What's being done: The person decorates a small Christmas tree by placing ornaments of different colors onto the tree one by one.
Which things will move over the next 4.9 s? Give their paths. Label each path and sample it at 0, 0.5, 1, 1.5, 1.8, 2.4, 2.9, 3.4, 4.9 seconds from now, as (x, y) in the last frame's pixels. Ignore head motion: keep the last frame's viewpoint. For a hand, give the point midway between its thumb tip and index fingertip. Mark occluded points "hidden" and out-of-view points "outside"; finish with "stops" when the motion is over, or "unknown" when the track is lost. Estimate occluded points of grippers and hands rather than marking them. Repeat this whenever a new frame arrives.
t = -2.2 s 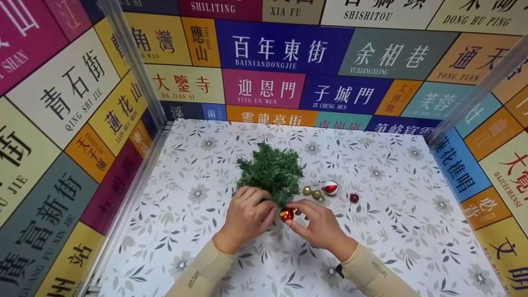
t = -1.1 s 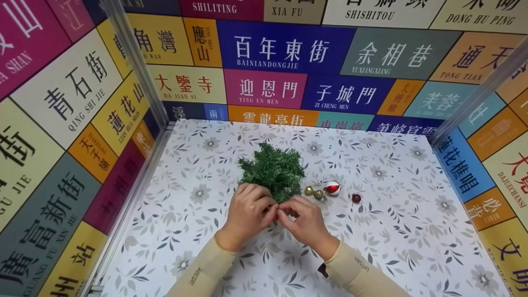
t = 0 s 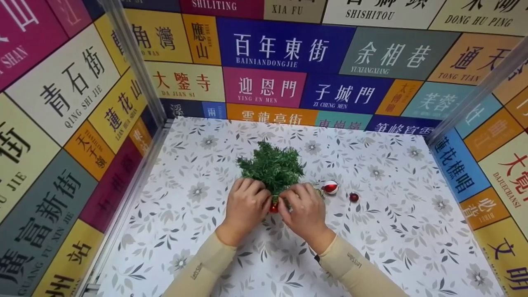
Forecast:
left hand: (273, 190) (274, 188) (274, 189) (275, 187) (274, 187) (275, 190) (275, 189) (276, 189) (275, 179)
right hand: (287, 192) (287, 192) (288, 191) (288, 190) (289, 191) (288, 191) (288, 191) (287, 191) (345, 203)

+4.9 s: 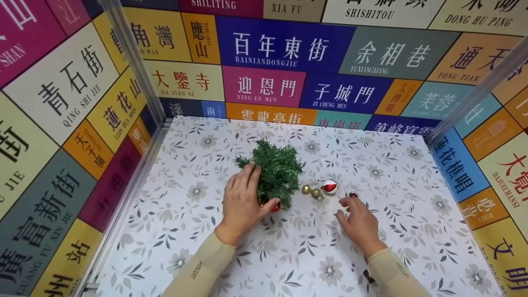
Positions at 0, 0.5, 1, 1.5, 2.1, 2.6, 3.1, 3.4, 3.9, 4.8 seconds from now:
left hand: (274, 179) (274, 177) (274, 177) (273, 176) (269, 177) (266, 177) stops
right hand: (344, 202) (364, 194) (355, 190) stops

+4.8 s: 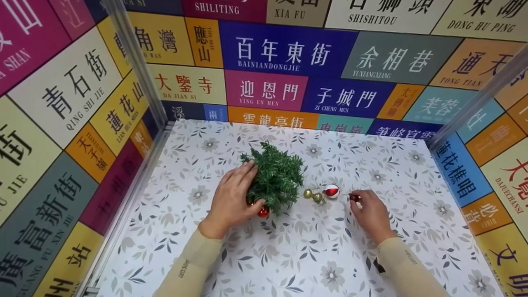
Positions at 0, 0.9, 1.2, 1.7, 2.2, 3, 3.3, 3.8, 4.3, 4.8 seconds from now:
small dark red ball ornament: (355, 198) (326, 200) (317, 202) (308, 204) (302, 205) (292, 207) (289, 208) (287, 208) (285, 214) (281, 216)
left hand: (265, 180) (267, 180) (266, 180) (266, 180) (267, 181) (280, 197) (284, 201) (279, 200) stops
right hand: (356, 193) (328, 197) (321, 199) (312, 201) (307, 202) (297, 204) (294, 206) (293, 206) (290, 211) (285, 209)

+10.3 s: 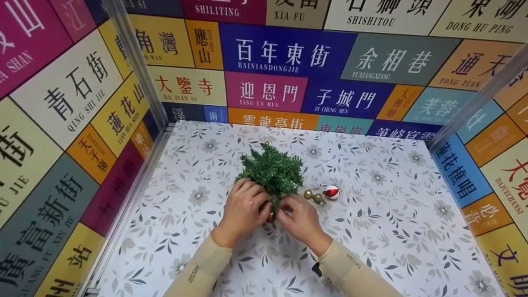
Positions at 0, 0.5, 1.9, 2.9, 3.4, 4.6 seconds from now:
left hand: (274, 196) (275, 195) (272, 185) (271, 184) (268, 185) (259, 182)
right hand: (285, 205) (287, 203) (343, 190) (335, 187) stops

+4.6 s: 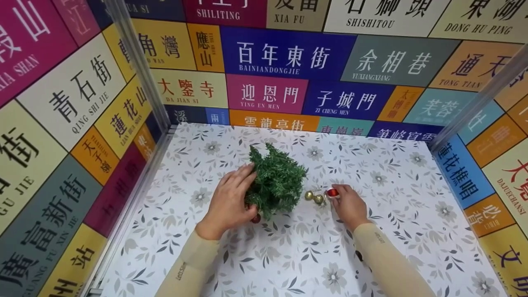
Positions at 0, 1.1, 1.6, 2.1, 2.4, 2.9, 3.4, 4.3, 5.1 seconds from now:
red and white ball ornament: (333, 192) (335, 192) (340, 190) (336, 192) (328, 198) (319, 199) (311, 200) (301, 201) (291, 202)
left hand: (260, 183) (261, 183) (261, 183) (261, 183) (261, 183) (261, 182) (262, 182) (268, 185) (283, 199)
right hand: (337, 187) (339, 188) (343, 186) (341, 189) (333, 195) (324, 198) (316, 199) (307, 200) (299, 200)

